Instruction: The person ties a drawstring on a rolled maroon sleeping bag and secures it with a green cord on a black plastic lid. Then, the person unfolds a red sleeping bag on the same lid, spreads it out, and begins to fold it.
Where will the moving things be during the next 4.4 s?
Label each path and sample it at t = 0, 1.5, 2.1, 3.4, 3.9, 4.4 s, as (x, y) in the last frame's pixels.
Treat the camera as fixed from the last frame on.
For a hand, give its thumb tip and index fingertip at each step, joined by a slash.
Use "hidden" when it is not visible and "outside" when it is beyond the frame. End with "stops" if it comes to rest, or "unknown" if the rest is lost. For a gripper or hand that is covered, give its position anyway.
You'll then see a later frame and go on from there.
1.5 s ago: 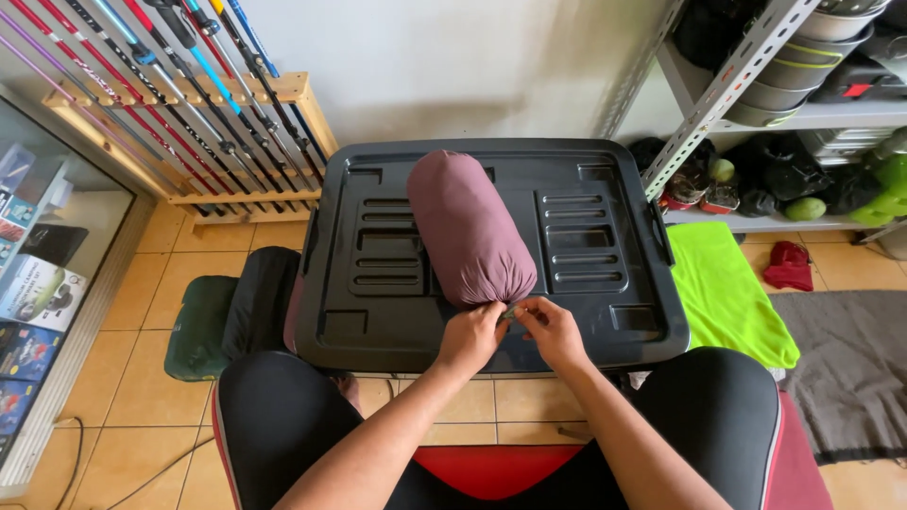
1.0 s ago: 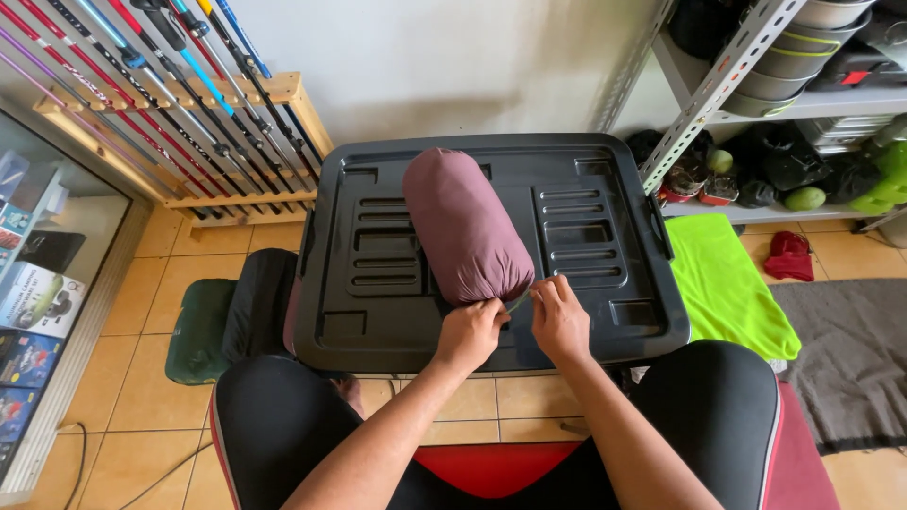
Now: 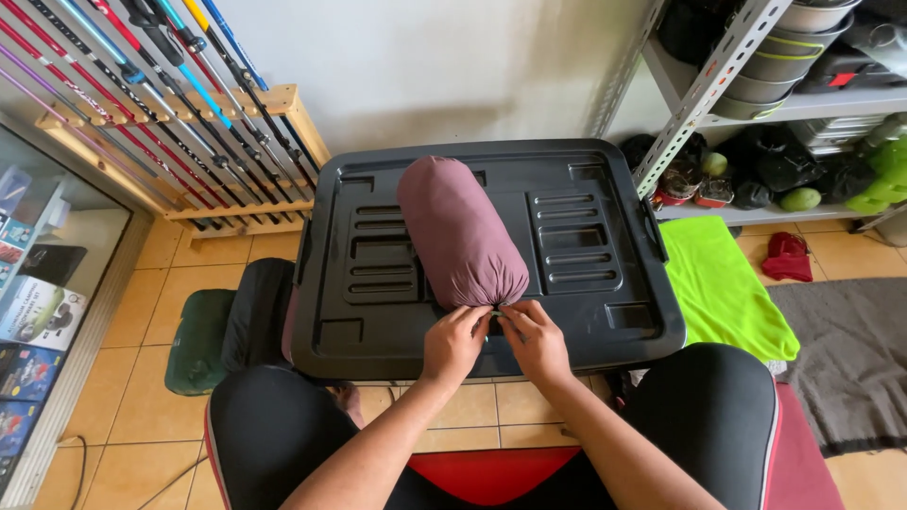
left hand: (487, 316)/(490, 313) (482, 308)/(499, 271) (478, 309)/(493, 271) stops
right hand: (503, 318)/(502, 309) (488, 320)/(504, 306) (504, 317)/(510, 306) (492, 315)/(495, 311) (487, 342)/(493, 333) (503, 320)/(498, 313)

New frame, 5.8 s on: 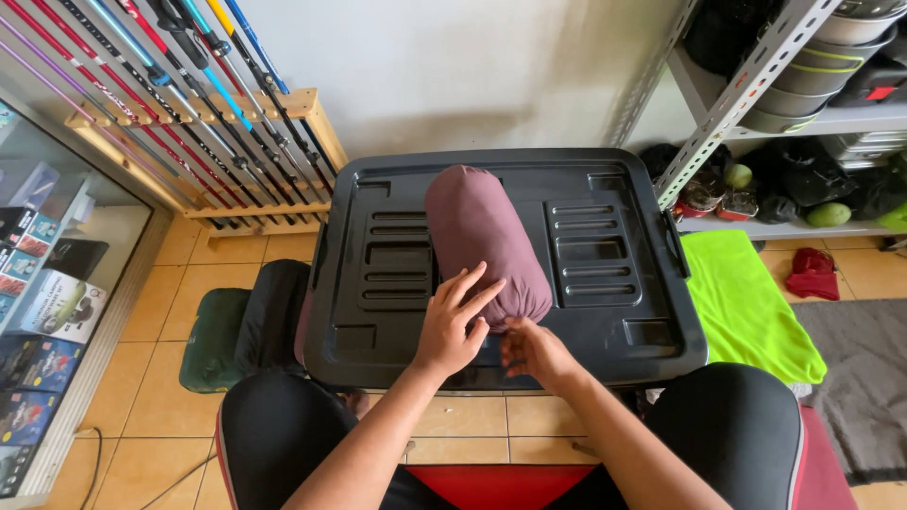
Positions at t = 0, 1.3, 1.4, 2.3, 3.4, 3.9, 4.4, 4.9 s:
rolled maroon sleeping bag in drawstring sack: (486, 246) (485, 238) (486, 238) (508, 314) (506, 320) (511, 311) (509, 315) (508, 322)
left hand: (478, 319)/(506, 284) (484, 327)/(479, 284) (487, 330)/(478, 285) (423, 273)/(419, 285) (434, 289)/(426, 285) (438, 280)/(422, 267) (504, 301)/(488, 270) (447, 300)/(409, 279)
right hand: (508, 317)/(503, 338) (510, 306)/(571, 279) (495, 311)/(569, 274) (578, 276)/(596, 272) (591, 299)/(599, 294) (578, 295)/(602, 264) (527, 294)/(548, 266) (601, 309)/(594, 313)

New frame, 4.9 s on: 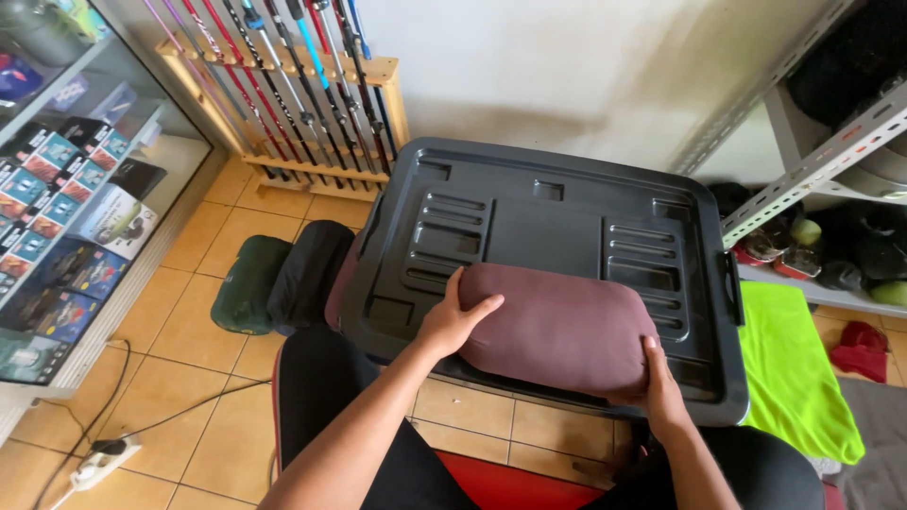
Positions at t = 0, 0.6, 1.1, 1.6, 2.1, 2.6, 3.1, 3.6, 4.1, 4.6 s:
rolled maroon sleeping bag in drawstring sack: (554, 330) (488, 284) (108, 213) (95, 220) (187, 237) (212, 243) stops
left hand: (499, 296)/(458, 267) (432, 277)/(430, 253) (186, 285)/(186, 267) (145, 265)/(142, 278) (229, 296)/(211, 283) (401, 254)/(412, 248) (566, 368)/(576, 343) (593, 376)/(605, 352) (594, 360)/(614, 339) (587, 344)/(604, 323)
right hand: (649, 338)/(636, 339) (655, 287)/(644, 268) (425, 356)/(423, 310) (408, 364)/(415, 322) (416, 347)/(416, 317) (463, 360)/(464, 343) (723, 405)/(725, 386) (759, 469)/(760, 471) (729, 502)/outside outside

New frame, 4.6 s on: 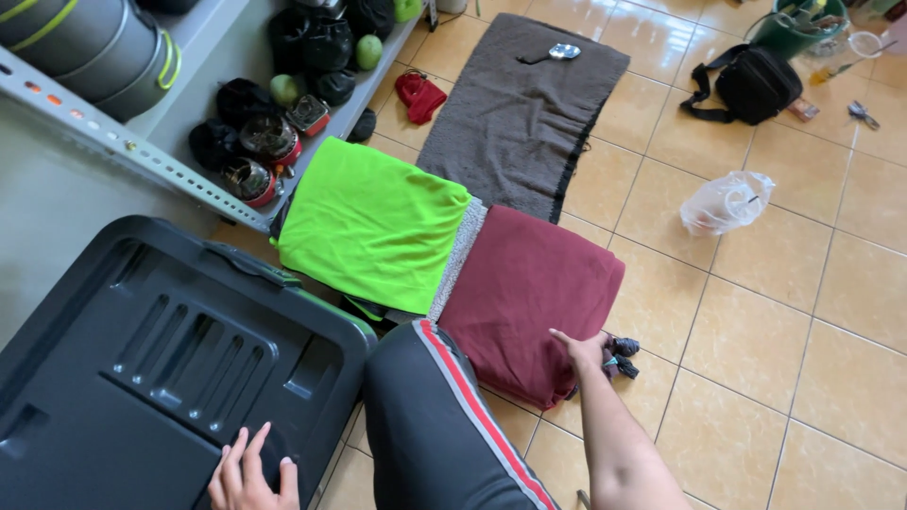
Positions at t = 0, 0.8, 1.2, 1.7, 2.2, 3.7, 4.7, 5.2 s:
red fleece sleeping bag: (530, 303) (528, 303) (531, 303) (532, 303) (530, 302) (117, 496) outside outside
left hand: (283, 463)/(266, 431) (283, 467)/(266, 436) (281, 463)/(263, 433) (281, 460)/(262, 434) (282, 461)/(264, 435) outside outside outside
right hand: (549, 329)/(599, 333) (547, 338)/(579, 334) (546, 340)/(580, 339) (548, 341)/(563, 332) (551, 339)/(559, 328) (284, 469)/(245, 470) (172, 370)/(119, 366) outside

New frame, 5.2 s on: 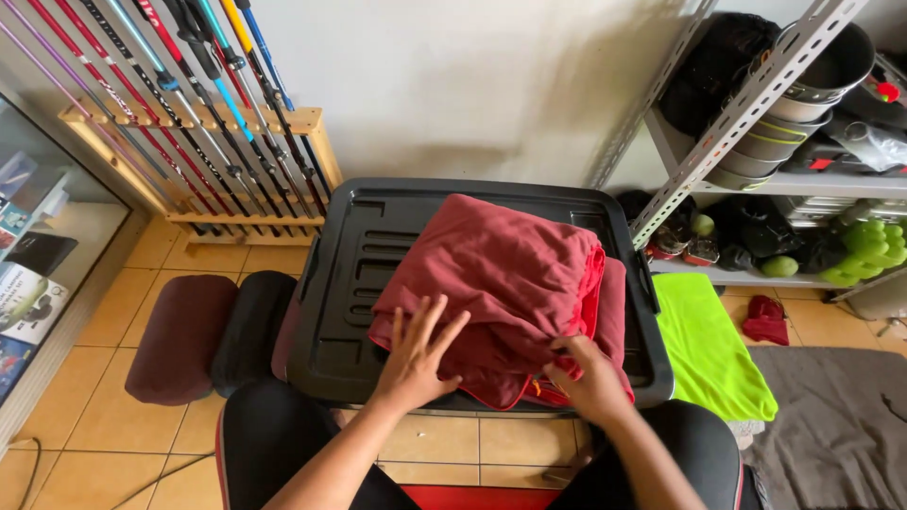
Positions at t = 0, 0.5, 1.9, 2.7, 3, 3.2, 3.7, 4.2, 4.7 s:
red fleece sleeping bag: (503, 297) (494, 299) (493, 302) (509, 250) (489, 295) (488, 293) (493, 296) (479, 302) (482, 300)
left hand: (465, 375)/(465, 315) (455, 369)/(454, 341) (479, 367)/(474, 334) (384, 306)/(324, 277) (341, 329)/(332, 263) (326, 294)/(278, 248) (295, 260)/(298, 256) (263, 327)/(270, 328) (501, 317)/(495, 296)
right hand: (549, 368)/(552, 347) (582, 336)/(602, 333) (506, 305)/(523, 293) (677, 321)/(674, 325) (658, 328)/(682, 331) (635, 311)/(676, 316) (665, 326)/(694, 305) (642, 326)/(665, 282) (552, 374)/(559, 349)

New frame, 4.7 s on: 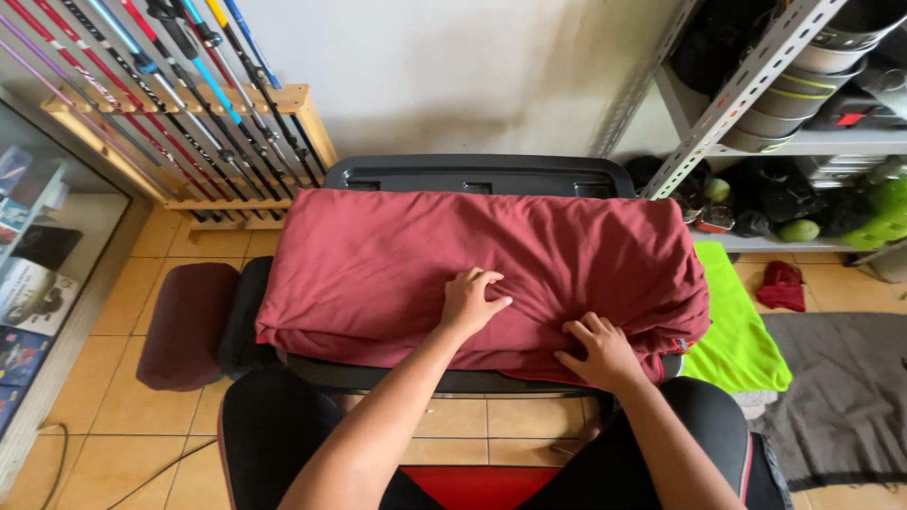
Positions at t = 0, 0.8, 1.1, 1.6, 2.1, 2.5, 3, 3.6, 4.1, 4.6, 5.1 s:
red fleece sleeping bag: (485, 283) (493, 284) (501, 279) (498, 279) (501, 278) (500, 289) (489, 293) (473, 289) (465, 287) (470, 285) (464, 292)
left hand: (505, 301)/(498, 279) (493, 351)/(497, 349) (491, 417)/(483, 413) (482, 419)/(480, 420) (473, 394)/(484, 393) (312, 357)/(304, 287) (253, 303)/(261, 285) (221, 307)/(236, 274) (233, 328)/(252, 275) (250, 281)/(259, 252) (230, 301)/(253, 272)
right hand: (559, 357)/(565, 330) (561, 353)/(571, 328) (563, 351)/(573, 327) (567, 350)/(574, 326) (564, 356)/(571, 323) (576, 366)/(573, 311) (684, 276)/(673, 258) (735, 312)/(727, 281) (670, 314)/(695, 314) (648, 278)/(646, 294) (672, 300)/(662, 314)

